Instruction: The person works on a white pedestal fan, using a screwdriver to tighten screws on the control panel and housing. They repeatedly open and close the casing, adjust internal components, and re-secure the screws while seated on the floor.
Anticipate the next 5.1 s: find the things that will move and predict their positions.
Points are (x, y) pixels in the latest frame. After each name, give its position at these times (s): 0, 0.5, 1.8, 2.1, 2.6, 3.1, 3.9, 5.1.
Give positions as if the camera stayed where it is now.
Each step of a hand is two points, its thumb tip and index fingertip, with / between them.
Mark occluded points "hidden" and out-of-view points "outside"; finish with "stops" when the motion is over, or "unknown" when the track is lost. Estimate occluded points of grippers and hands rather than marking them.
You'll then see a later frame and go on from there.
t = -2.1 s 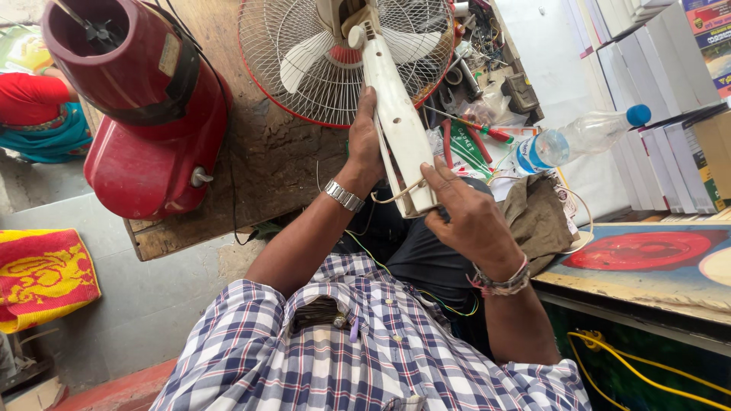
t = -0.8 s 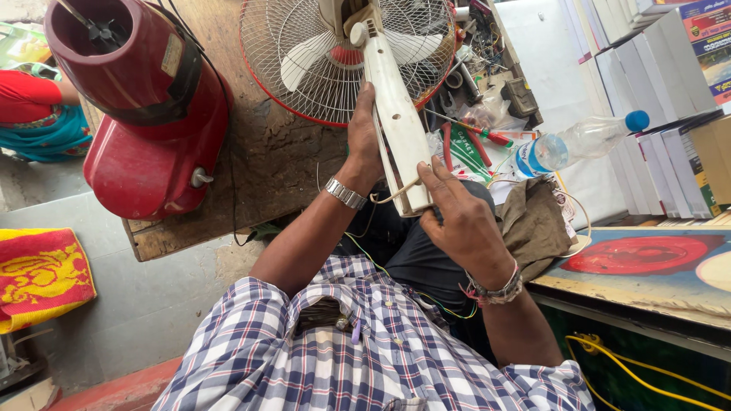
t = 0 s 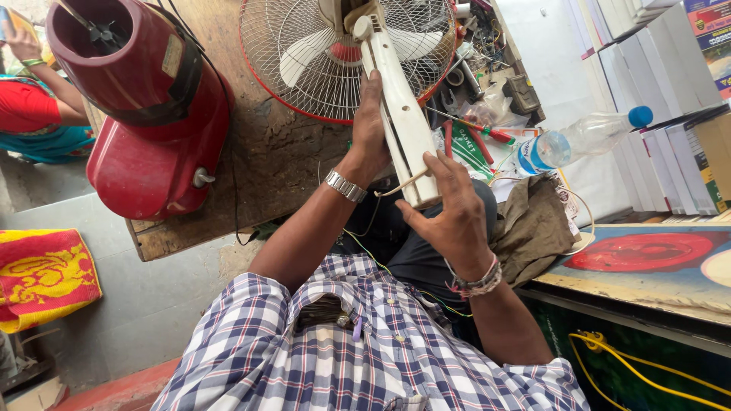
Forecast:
white pedestal fan with red-rimmed grille: (379, 55) (381, 53) (381, 54) (381, 54) (379, 53) (362, 64) (333, 86) (331, 103)
left hand: (374, 77)/(389, 71) (378, 72)/(389, 64) (377, 77)/(394, 73) (375, 74)/(394, 72) (403, 91)/(384, 63) (376, 103)/(375, 82) (343, 123)/(341, 108) (342, 167)/(335, 132)
right hand: (401, 205)/(429, 153) (420, 204)/(431, 148) (441, 199)/(438, 150) (438, 204)/(431, 153) (400, 207)/(423, 155) (376, 231)/(405, 175) (396, 165)/(394, 150) (421, 134)/(456, 97)

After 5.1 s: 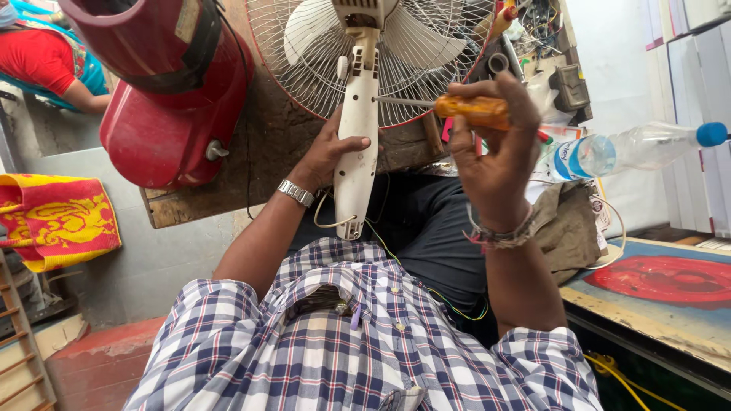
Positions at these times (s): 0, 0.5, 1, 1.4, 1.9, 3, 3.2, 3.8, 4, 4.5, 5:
white pedestal fan with red-rimmed grille: (363, 71) (367, 66) (364, 61) (366, 37) (362, 25) (363, 16) (361, 19) (368, 24) (370, 27) (373, 39) (373, 57)
orange-handled screwdriver: (455, 107) (421, 96) (401, 80) (385, 68) (385, 66) (387, 50) (386, 53) (397, 47) (391, 45) (401, 64) (399, 98)
left hand: (368, 142)/(364, 103) (372, 138)/(366, 100) (372, 134)/(368, 95) (373, 130)/(371, 93) (372, 123)/(370, 86) (372, 116)/(370, 86) (373, 115)/(370, 85) (375, 114)/(372, 82) (376, 116)/(374, 84) (378, 132)/(375, 97) (379, 149)/(377, 114)
right hand: (459, 117)/(508, 79) (422, 105)/(443, 63) (371, 114)/(363, 71) (370, 89)/(376, 38) (362, 73)/(377, 26) (375, 61)/outside (382, 66)/(384, 15) (382, 55)/outside (381, 55)/outside (389, 78)/(401, 17) (397, 108)/(410, 60)

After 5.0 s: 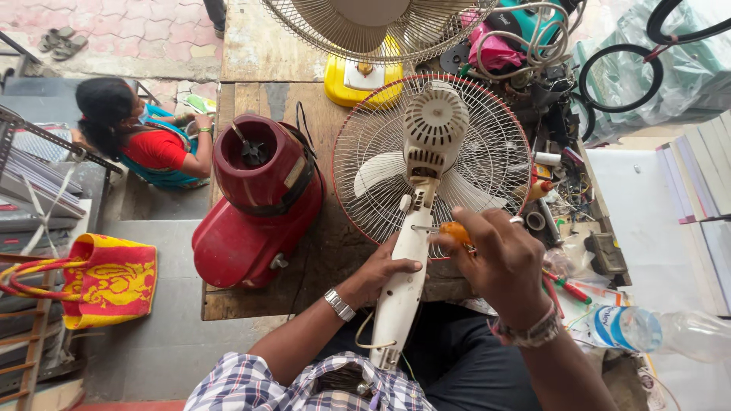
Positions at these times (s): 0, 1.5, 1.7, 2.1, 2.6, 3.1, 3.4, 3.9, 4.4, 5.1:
white pedestal fan with red-rimmed grille: (425, 190) (425, 174) (425, 173) (423, 181) (424, 183) (426, 172) (426, 166) stops
orange-handled screwdriver: (448, 233) (467, 189) (515, 229) (501, 272) (473, 266) (456, 263) (451, 255) (441, 255) (434, 254) (428, 246)
left hand: (421, 266)/(421, 234) (422, 235)/(420, 217) (415, 246)/(412, 224) (412, 287)/(403, 253) (413, 288)/(405, 251) (411, 289)/(405, 251) (408, 287)/(402, 249) (406, 284)/(401, 248) stops
right hand: (444, 239)/(461, 207) (454, 190)/(479, 161) (508, 229)/(554, 207) (500, 283)/(548, 252) (470, 269)/(499, 241) (442, 267)/(478, 233) (440, 259)/(461, 220) (429, 266)/(435, 236) (416, 257)/(434, 219) (411, 255)/(423, 215)

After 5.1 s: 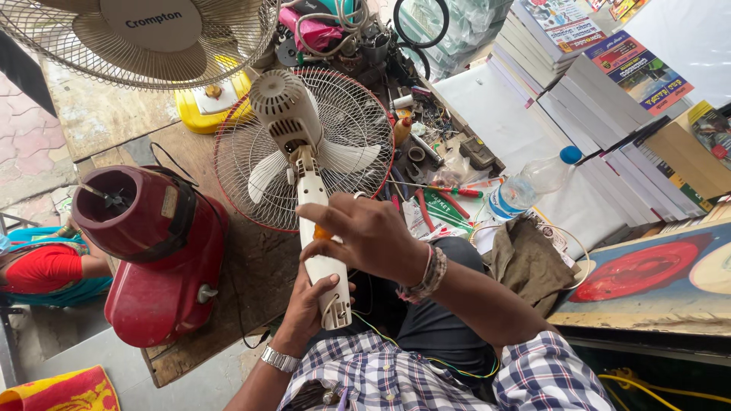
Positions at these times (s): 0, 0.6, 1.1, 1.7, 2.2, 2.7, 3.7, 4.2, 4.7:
orange-handled screwdriver: (321, 233) (321, 234) (319, 241) (319, 235) (324, 235) (380, 210) (386, 220) (386, 220) (380, 214)
right hand: (312, 248)/(302, 208) (315, 246)/(297, 221) (313, 251)/(300, 219) (320, 250)/(307, 230) (334, 235)/(305, 220) (381, 212)/(386, 175) (388, 222)/(392, 184) (386, 222)/(398, 180) (374, 216)/(384, 173)

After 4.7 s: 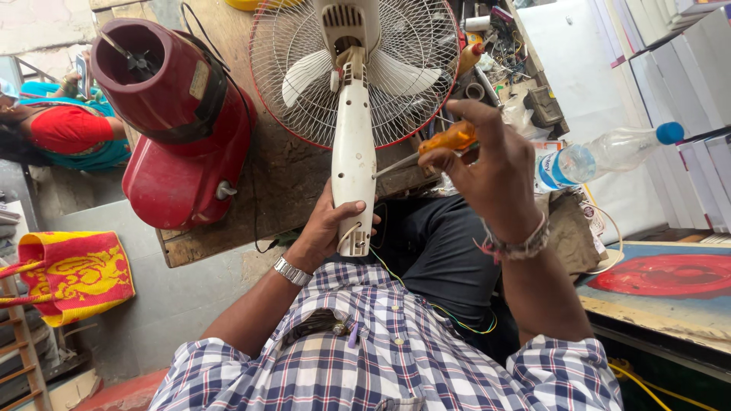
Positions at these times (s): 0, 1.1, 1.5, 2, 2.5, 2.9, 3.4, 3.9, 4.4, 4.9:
white pedestal fan with red-rimmed grille: (354, 80) (351, 72) (350, 79) (342, 115) (344, 117) (345, 113) (349, 97) (348, 82) (348, 79) (347, 76)
orange-handled screwdriver: (434, 147) (436, 148) (418, 151) (428, 172) (411, 178) (386, 180) (398, 170) (393, 166) (391, 168) (397, 162)
left hand: (363, 206)/(350, 170) (355, 199)/(350, 169) (353, 205)/(349, 170) (342, 215)/(341, 177) (344, 217)/(341, 179) (348, 216)/(344, 179) (351, 211)/(348, 176) (351, 207)/(347, 172) stops
right hand: (426, 148)/(454, 99) (430, 147)/(451, 108) (403, 160)/(418, 115) (426, 179)/(447, 144) (408, 186)/(424, 151) (371, 198)/(377, 154) (390, 188)/(396, 143) (385, 177)/(392, 144) (386, 184)/(379, 153) (388, 177)/(390, 138)

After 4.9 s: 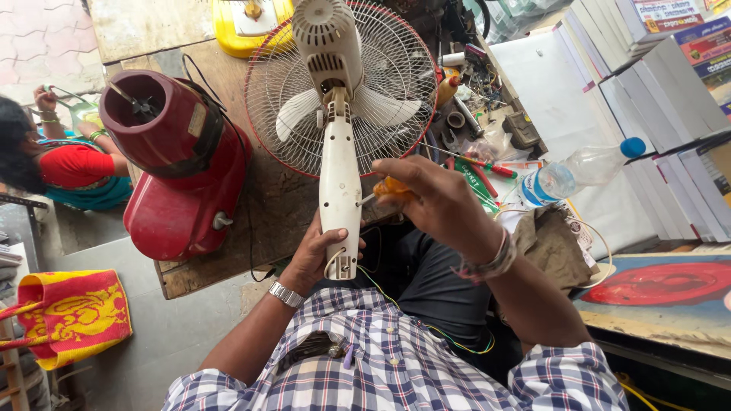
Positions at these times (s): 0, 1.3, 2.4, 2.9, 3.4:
right hand: (378, 204)/(378, 167) (384, 196)/(385, 163) (382, 195)/(401, 161) (378, 193)/(394, 158) (379, 195)/(391, 154)

